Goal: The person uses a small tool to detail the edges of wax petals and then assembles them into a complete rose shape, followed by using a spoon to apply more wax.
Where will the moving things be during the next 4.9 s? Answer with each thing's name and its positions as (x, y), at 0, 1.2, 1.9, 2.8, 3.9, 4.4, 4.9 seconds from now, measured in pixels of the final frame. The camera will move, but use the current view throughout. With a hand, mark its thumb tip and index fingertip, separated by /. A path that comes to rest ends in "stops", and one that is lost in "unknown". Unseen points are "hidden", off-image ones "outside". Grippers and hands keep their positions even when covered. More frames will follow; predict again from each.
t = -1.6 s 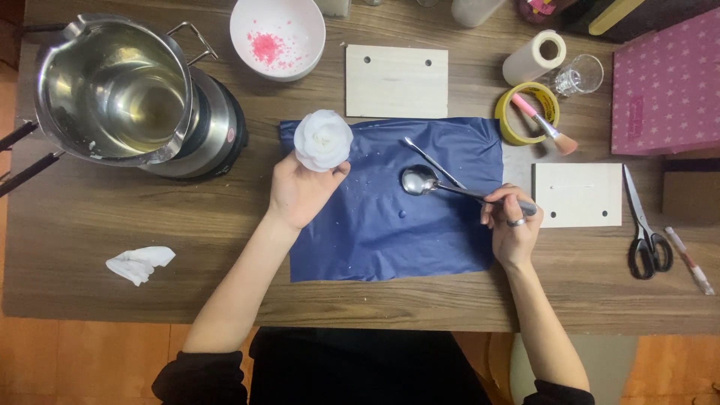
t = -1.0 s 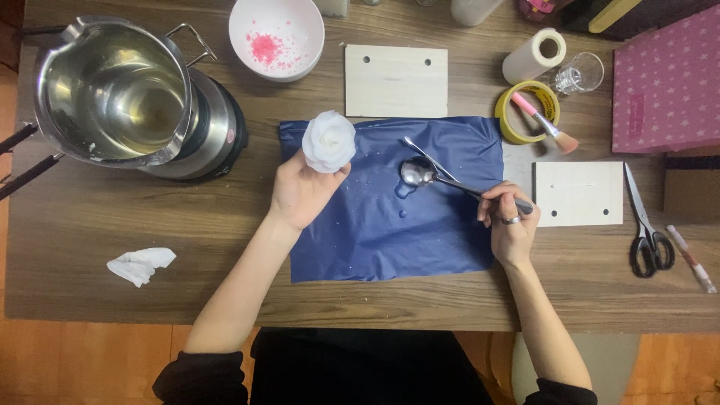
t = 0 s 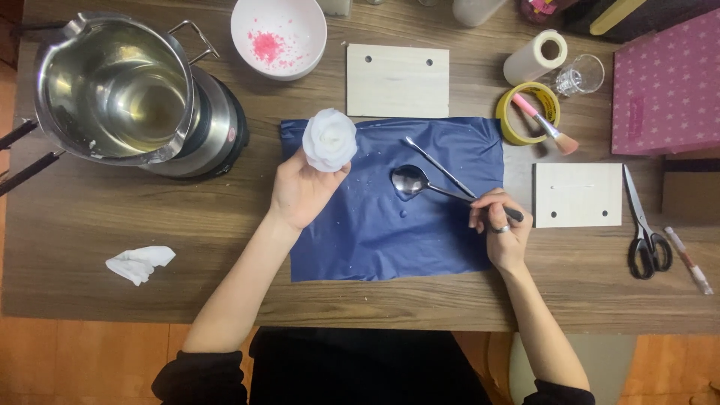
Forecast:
white wax rose: (330, 141) (333, 140) (333, 140) (334, 139) (318, 132) (318, 139) (331, 146)
metal spoon: (452, 195) (471, 189) (461, 198) (457, 113) (169, 104) stops
left hand: (313, 133)/(326, 123) (319, 132)/(330, 124) (318, 132)/(328, 126) (318, 144)/(330, 130) (303, 137)/(317, 119) (303, 130)/(312, 126) (316, 137)/(328, 129)
right hand: (496, 201)/(473, 206) (528, 192)/(504, 197) (512, 202)/(488, 208) (553, 96)/(523, 115) (316, 136)/(314, 97) (445, 200)/(450, 196) (456, 178)/(461, 177)

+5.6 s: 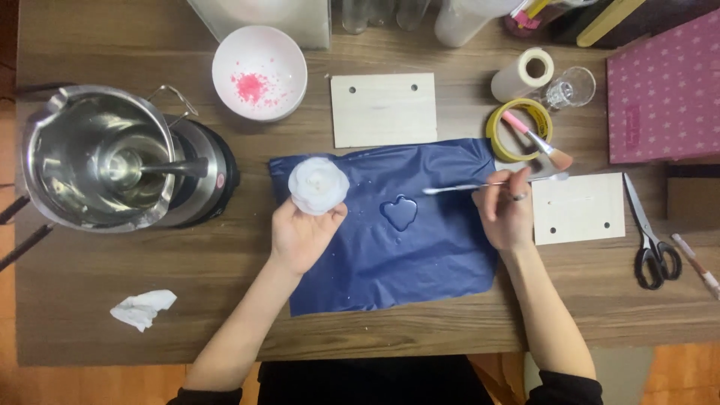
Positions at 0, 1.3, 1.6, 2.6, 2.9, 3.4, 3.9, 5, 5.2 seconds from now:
white wax rose: (318, 186) (335, 198) (335, 196) (345, 194) (347, 193) (348, 194) stops
thin metal sculpting tool: (493, 185) (488, 181) (484, 190) (455, 244) (461, 294) (445, 302) stops
left hand: (302, 178)/(317, 166) (322, 192)/(329, 182) (322, 192)/(332, 177) (331, 192)/(340, 186) (333, 192)/(342, 189) (337, 194)/(341, 192) (336, 197)/(339, 199) stops
right hand: (530, 169)/(488, 181) (491, 175)/(482, 182) (484, 184)/(479, 192) (441, 237)/(439, 231) (445, 284)/(446, 280) (431, 287)/(430, 286) stops

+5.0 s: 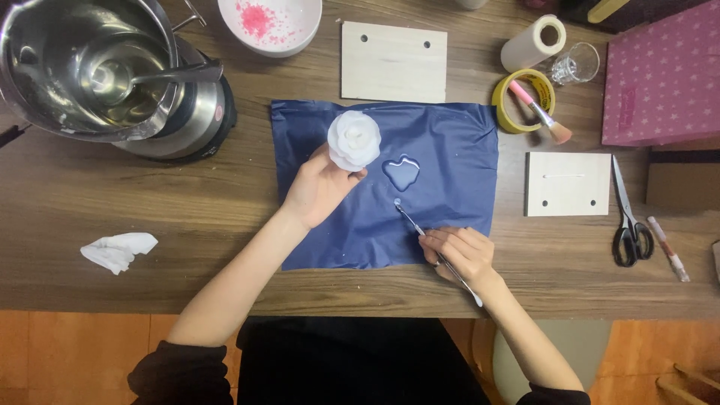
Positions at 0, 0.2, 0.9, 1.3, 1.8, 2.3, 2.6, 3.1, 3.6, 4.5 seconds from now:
white wax rose: (353, 141) (354, 140) (353, 141) (353, 140) (352, 138) (352, 139) (351, 139) (352, 139) (349, 140) (323, 113)
thin metal sculpting tool: (439, 254) (439, 254) (437, 253) (436, 253) (436, 250) (435, 249) (436, 249) (449, 245) (387, 233) (57, 25)
left hand: (340, 138)/(345, 141) (340, 139)/(345, 141) (340, 138)/(346, 139) (339, 138)/(348, 136) (338, 136)/(349, 134) (337, 136)/(348, 134) (337, 136)/(347, 133) (338, 137)/(342, 135) (336, 137)/(342, 138) (312, 116)/(321, 123)
right hand: (432, 247)/(424, 242) (429, 242)/(424, 242) (428, 242)/(421, 240) (425, 238)/(421, 240) (427, 237)/(420, 237) (431, 240)/(421, 236) (429, 236)/(421, 237) (441, 238)/(434, 235) (370, 244)/(370, 220) (8, 50)/(27, 47)

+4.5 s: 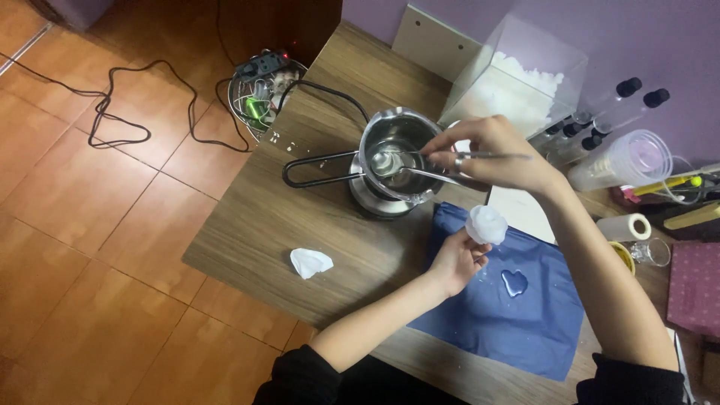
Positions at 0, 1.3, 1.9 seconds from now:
thin metal sculpting tool: (464, 155) (474, 152) (602, 300)
right hand: (432, 156)/(428, 154) (452, 148)/(458, 149) (603, 298)/(605, 300)

